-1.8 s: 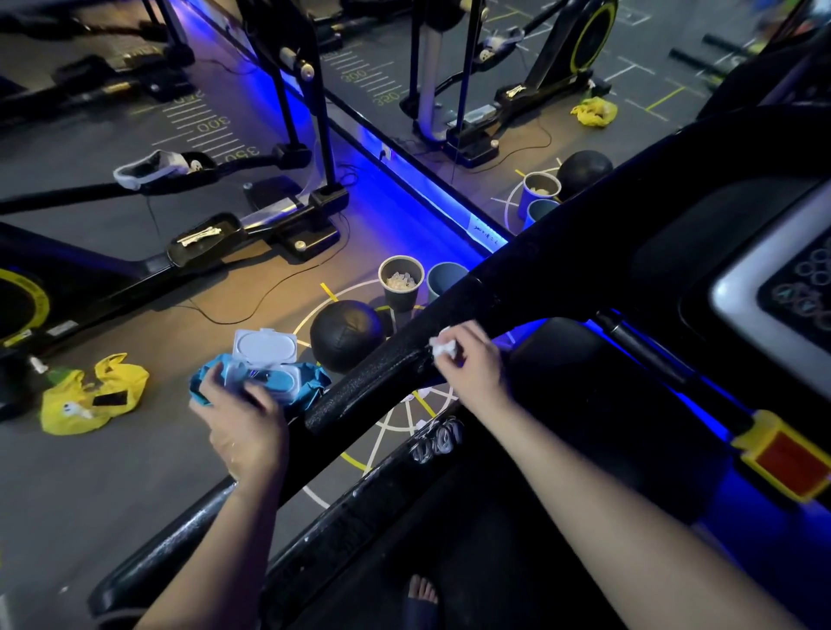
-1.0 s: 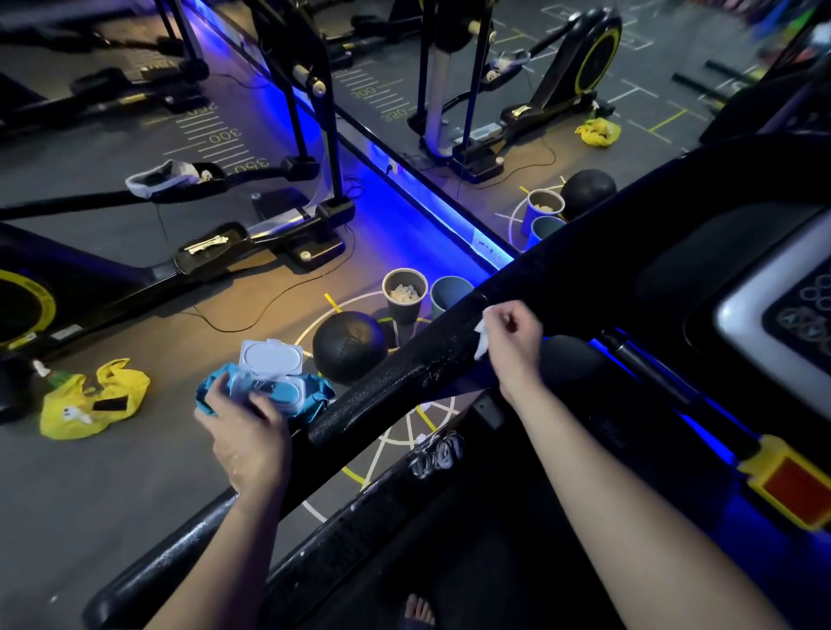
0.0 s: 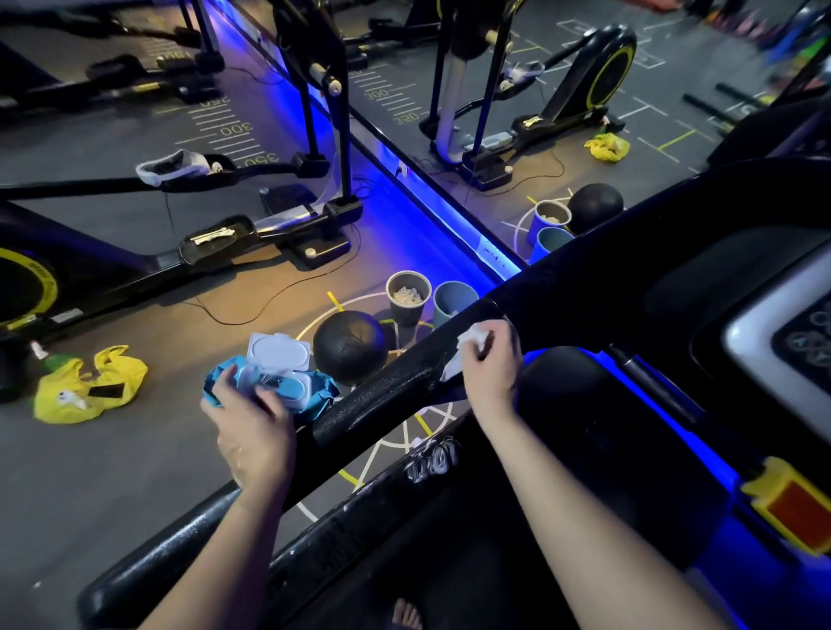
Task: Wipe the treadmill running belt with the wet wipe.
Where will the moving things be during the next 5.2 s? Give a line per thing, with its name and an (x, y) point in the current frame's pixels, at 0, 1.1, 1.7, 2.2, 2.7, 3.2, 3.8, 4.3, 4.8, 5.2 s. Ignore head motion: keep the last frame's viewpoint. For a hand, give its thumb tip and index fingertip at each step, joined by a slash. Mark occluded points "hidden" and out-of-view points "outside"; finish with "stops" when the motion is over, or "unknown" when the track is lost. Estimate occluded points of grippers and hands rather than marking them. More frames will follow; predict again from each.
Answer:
white wet wipe: (465, 348) (426, 356) (435, 365) (375, 428) (338, 430) (371, 400) (328, 421) (488, 347) (431, 373) (326, 417)
right hand: (472, 347)/(476, 335) (438, 360)/(426, 341) (448, 362)/(435, 350) (390, 424)/(369, 410) (350, 424)/(327, 415) (381, 400)/(366, 386) (338, 420)/(325, 412) (494, 349)/(486, 332) (433, 373)/(427, 359) (336, 419)/(319, 410)

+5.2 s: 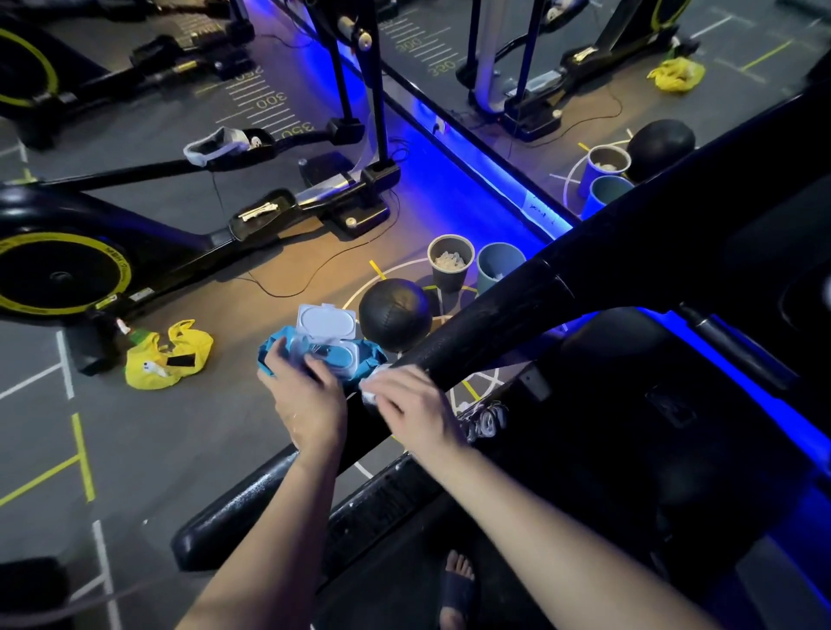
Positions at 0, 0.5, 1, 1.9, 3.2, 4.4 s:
blue wet wipe pack with white lid: (323, 355) (322, 357) (324, 358) (239, 381) (561, 619) (370, 416)
white wet wipe: (374, 384) (471, 435) (464, 403) hidden hidden hidden
white wet wipe: hidden hidden hidden hidden (592, 590) (571, 409)
left hand: (308, 355)/(285, 341) (307, 354)/(286, 342) (306, 355)/(282, 343) (188, 369)/(152, 326) (551, 551)/(574, 480) (320, 391)/(289, 348)
right hand: (384, 386)/(367, 378) (477, 432)/(473, 422) (463, 431)/(472, 406) (383, 444)/(371, 437) (588, 606)/(590, 629) (575, 398)/(565, 409)

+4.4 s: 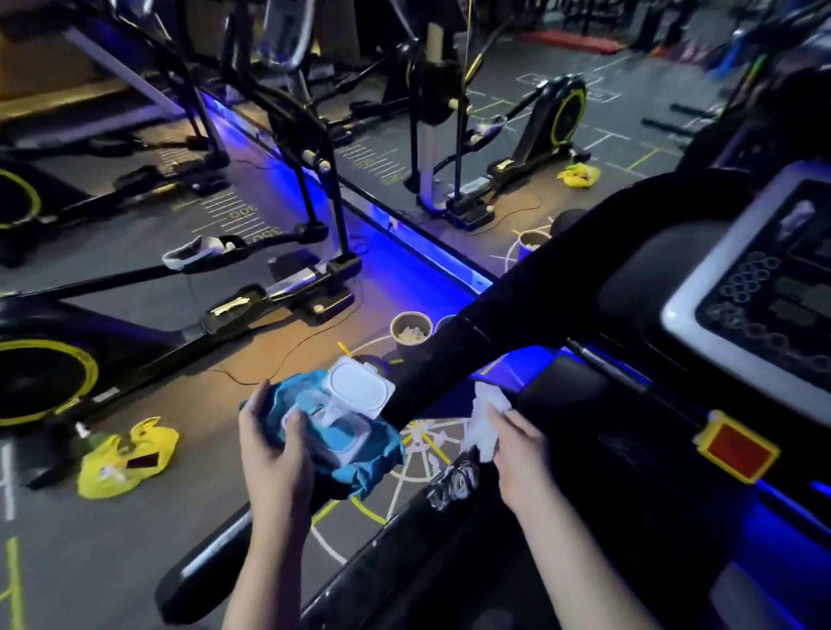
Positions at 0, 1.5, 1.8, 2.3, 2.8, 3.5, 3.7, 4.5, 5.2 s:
blue wet wipe pack with white lid: (331, 431) (366, 376) (348, 374) (306, 413) (301, 415) (203, 495) (177, 500) (70, 581) (100, 573)
white wet wipe: (486, 418) (495, 363) (498, 367) (435, 357) (449, 354) (345, 425) (309, 483) (249, 501) (328, 443)
left hand: (293, 414)/(270, 384) (339, 363)/(311, 342) (318, 366)/(286, 348) (272, 408)/(235, 391) (268, 412)/(229, 394) (159, 504)/(98, 509) (131, 508)/(73, 509) outside (32, 581)/outside
right hand: (487, 409)/(482, 419) (506, 360)/(499, 352) (507, 360)/(504, 358) (440, 365)/(445, 363) (458, 345)/(461, 345) (343, 425)/(351, 427) (317, 489)/(325, 486) (243, 504)/(257, 507) (312, 448)/(321, 426)

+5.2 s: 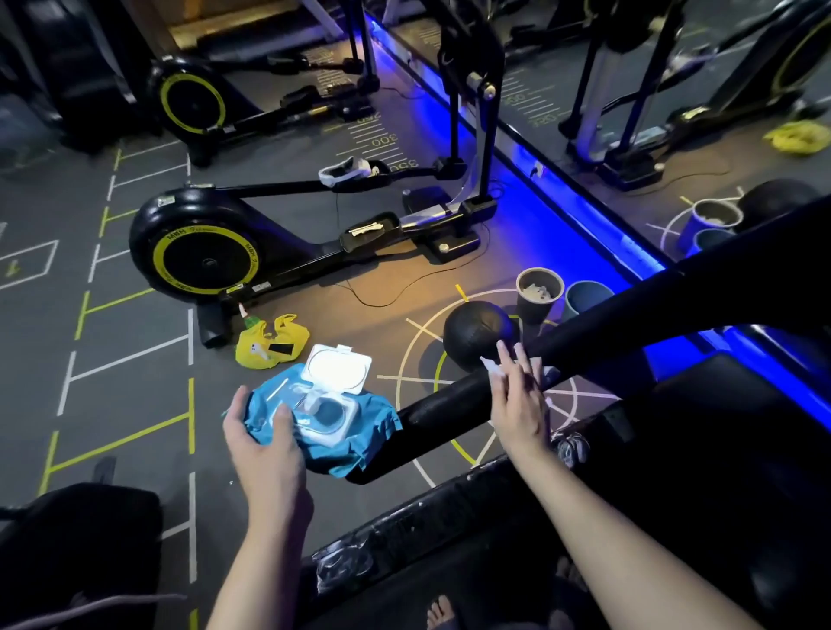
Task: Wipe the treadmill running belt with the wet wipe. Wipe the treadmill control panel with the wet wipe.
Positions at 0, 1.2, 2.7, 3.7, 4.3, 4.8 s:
blue wet wipe pack with white lid: (318, 418) (340, 397) (529, 305) (569, 307) (618, 287) outside
white wet wipe: (506, 369) (489, 361) (797, 176) (678, 322) (757, 407) outside
left hand: (276, 406)/(241, 388) (295, 391)/(249, 378) (506, 287)/(463, 271) (551, 282)/(510, 265) (595, 259)/(558, 234) outside/(808, 264)
right hand: (494, 369)/(497, 351) (467, 366)/(475, 375) (816, 172)/(798, 187) (689, 320)/(686, 333) (777, 371)/(777, 395) outside

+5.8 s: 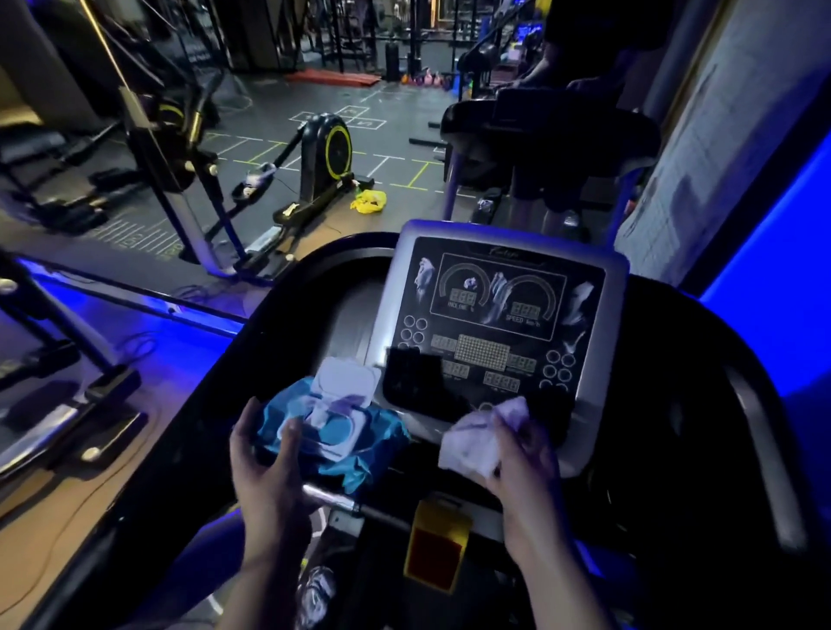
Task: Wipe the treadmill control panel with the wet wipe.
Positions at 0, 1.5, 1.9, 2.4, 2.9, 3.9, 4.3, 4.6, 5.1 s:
blue wet wipe pack with white lid: (331, 429) (302, 312) (304, 317) (306, 311) (314, 308) (308, 314) (311, 316) (312, 314) (316, 322)
white wet wipe: (480, 438) (425, 263) (417, 267) (424, 283) (429, 255) (422, 266) (425, 309) (414, 276) (417, 281)
left hand: (292, 414)/(260, 397) (269, 300)/(241, 292) (271, 303)/(244, 294) (273, 298)/(248, 287) (280, 295)/(254, 285) (277, 301)/(252, 289) (280, 304)/(256, 290) (281, 303)/(256, 288) (286, 312)/(262, 300)
right hand: (494, 416)/(501, 404) (429, 286)/(410, 271) (432, 263)/(417, 248) (451, 307)/(425, 280) (450, 280)/(430, 259) (442, 277)/(427, 267) (444, 320)/(423, 305) (438, 289)/(413, 272) (438, 298)/(411, 279)

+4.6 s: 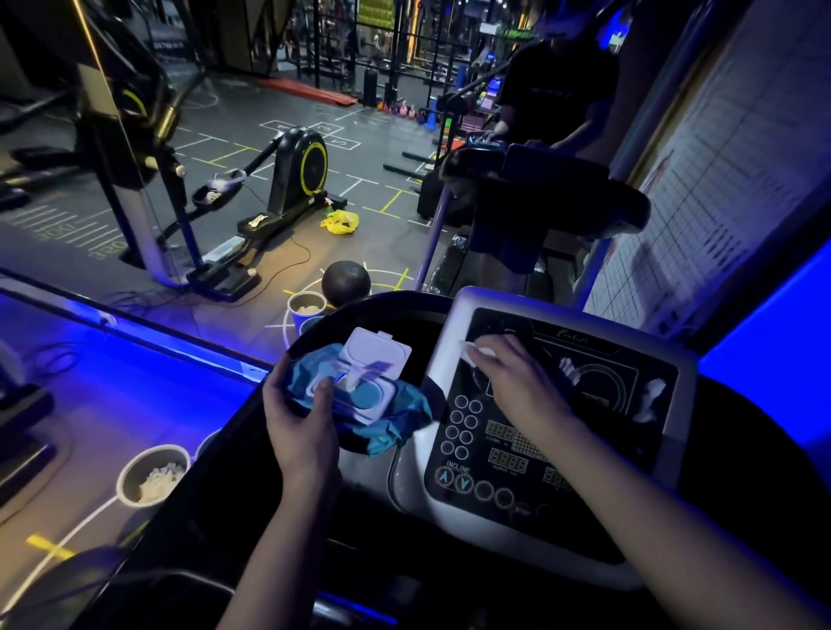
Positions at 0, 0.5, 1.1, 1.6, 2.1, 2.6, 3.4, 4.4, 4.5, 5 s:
blue wet wipe pack with white lid: (358, 392) (357, 399) (358, 401) (352, 399) (370, 389) (389, 375) (387, 369) (382, 371) (387, 370) (395, 374)
white wet wipe: (473, 352) (471, 356) (482, 330) (476, 394) (479, 369) (570, 374) (533, 377) (543, 392) (577, 356) (576, 361)
left hand: (323, 377)/(290, 356) (324, 387)/(291, 368) (328, 384)/(294, 362) (320, 383)/(289, 365) (339, 374)/(304, 355) (357, 363)/(318, 344) (354, 358)/(315, 344) (349, 362)/(308, 347) (354, 360)/(310, 345) (362, 363)/(319, 346)
right hand: (502, 371)/(471, 347) (493, 377)/(466, 354) (497, 336)/(486, 329) (484, 402)/(484, 401) (487, 378)/(482, 362) (574, 378)/(572, 366) (535, 385)/(531, 359) (555, 395)/(543, 386) (586, 362)/(582, 350) (584, 365)/(579, 352)

